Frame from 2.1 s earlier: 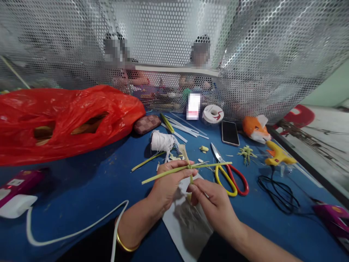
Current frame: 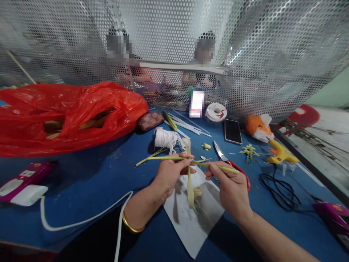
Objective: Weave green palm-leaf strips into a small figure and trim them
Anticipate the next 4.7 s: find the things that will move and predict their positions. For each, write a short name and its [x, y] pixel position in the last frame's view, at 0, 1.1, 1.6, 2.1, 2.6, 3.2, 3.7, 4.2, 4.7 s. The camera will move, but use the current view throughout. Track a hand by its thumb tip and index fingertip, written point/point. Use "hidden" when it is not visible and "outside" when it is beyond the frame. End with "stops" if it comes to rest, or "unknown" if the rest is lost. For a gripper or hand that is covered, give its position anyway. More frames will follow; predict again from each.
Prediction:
woven green palm-leaf strips: [189, 162] [199, 164] [199, 165] [203, 162] [193, 166] [196, 168] [199, 165] [193, 167] [192, 167]
left hand: [194, 160]/[193, 157] [195, 157]/[196, 160] [195, 160]/[195, 152] [198, 167]/[195, 153] [200, 168]/[199, 157] [204, 168]/[207, 162] [198, 167]/[197, 156] [196, 165]/[195, 159] [195, 163]/[196, 158]
right hand: [209, 165]/[205, 166] [201, 169]/[201, 180] [197, 168]/[195, 174] [198, 166]/[199, 172] [188, 179]/[187, 185] [201, 165]/[203, 169] [204, 163]/[205, 167] [192, 175]/[195, 184] [194, 173]/[197, 187]

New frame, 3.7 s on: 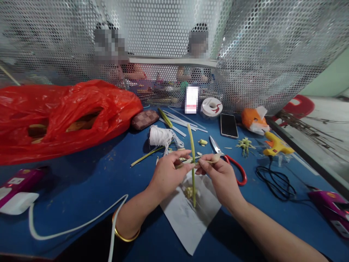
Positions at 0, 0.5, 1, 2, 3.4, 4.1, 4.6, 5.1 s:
woven green palm-leaf strips: [194, 162] [188, 164] [187, 164] [184, 161] [186, 171] [181, 165] stops
left hand: [193, 164]/[192, 153] [191, 162]/[190, 156] [190, 160]/[191, 155] [191, 159]/[191, 154] [196, 164]/[198, 167] [189, 156]/[191, 157] stops
right hand: [198, 160]/[200, 163] [187, 172]/[191, 181] [189, 170]/[193, 184] [202, 161]/[199, 161] [188, 184]/[180, 179] [187, 197]/[179, 176] [187, 181]/[177, 173] [190, 179]/[183, 176]

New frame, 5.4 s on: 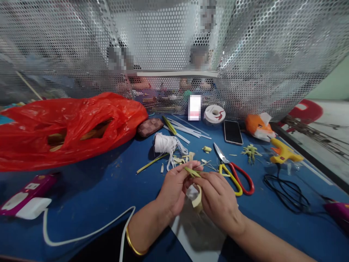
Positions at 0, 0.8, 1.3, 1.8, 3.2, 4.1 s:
left hand: [195, 163]/[197, 163] [194, 162]/[195, 161] [196, 166]/[198, 163] [200, 167]/[200, 167] stops
right hand: [199, 184]/[192, 183] [196, 182]/[192, 182] [194, 184]/[190, 186] [197, 181]/[195, 179] [196, 180]/[194, 182] [197, 176]/[197, 182]

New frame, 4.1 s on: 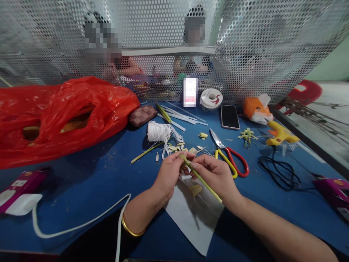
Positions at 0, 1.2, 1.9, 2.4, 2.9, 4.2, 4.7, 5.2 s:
left hand: [189, 152]/[195, 155] [199, 156]/[201, 157] [197, 157]/[201, 155] [197, 156]/[202, 157] [198, 158]/[203, 157] [189, 156]/[195, 152] [195, 156]/[200, 153] [202, 158]/[207, 155]
right hand: [191, 163]/[191, 169] [196, 164]/[188, 163] [196, 163]/[190, 167] [193, 165]/[192, 170] [193, 165]/[189, 170] [191, 177]/[187, 175] [195, 162]/[194, 166] [197, 158]/[199, 162]

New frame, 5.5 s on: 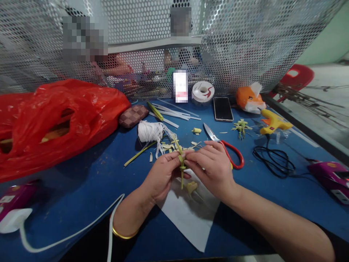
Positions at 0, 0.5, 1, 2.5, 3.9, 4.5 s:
left hand: [192, 155]/[195, 152] [187, 153]/[193, 152] [183, 152]/[187, 153] [182, 158]/[188, 157] [188, 161]/[196, 165] [190, 160]/[197, 154]
right hand: [187, 160]/[186, 163] [189, 147]/[186, 153] [193, 150]/[193, 154] [188, 158]/[192, 161] [188, 161]/[187, 156] [184, 160]/[183, 158]

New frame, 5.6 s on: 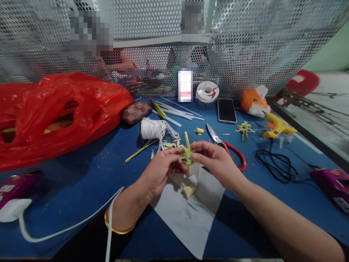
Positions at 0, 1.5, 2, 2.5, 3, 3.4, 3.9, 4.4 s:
woven green palm-leaf strips: [188, 156] [185, 152] [180, 155] [180, 156] [177, 150] [177, 150] [177, 150] [197, 170]
left hand: [183, 159]/[190, 152] [188, 154]/[188, 158] [194, 160]/[187, 166] [191, 163]/[186, 168] [190, 154]/[184, 163] [192, 157]/[184, 161] [186, 153]/[179, 157] [201, 173]/[198, 179]
right hand: [190, 154]/[189, 149] [191, 158]/[188, 164] [189, 163]/[195, 173] [195, 153]/[195, 161] [186, 163]/[187, 171] [192, 168]/[197, 177] [195, 180]/[206, 190] [191, 157]/[192, 165]

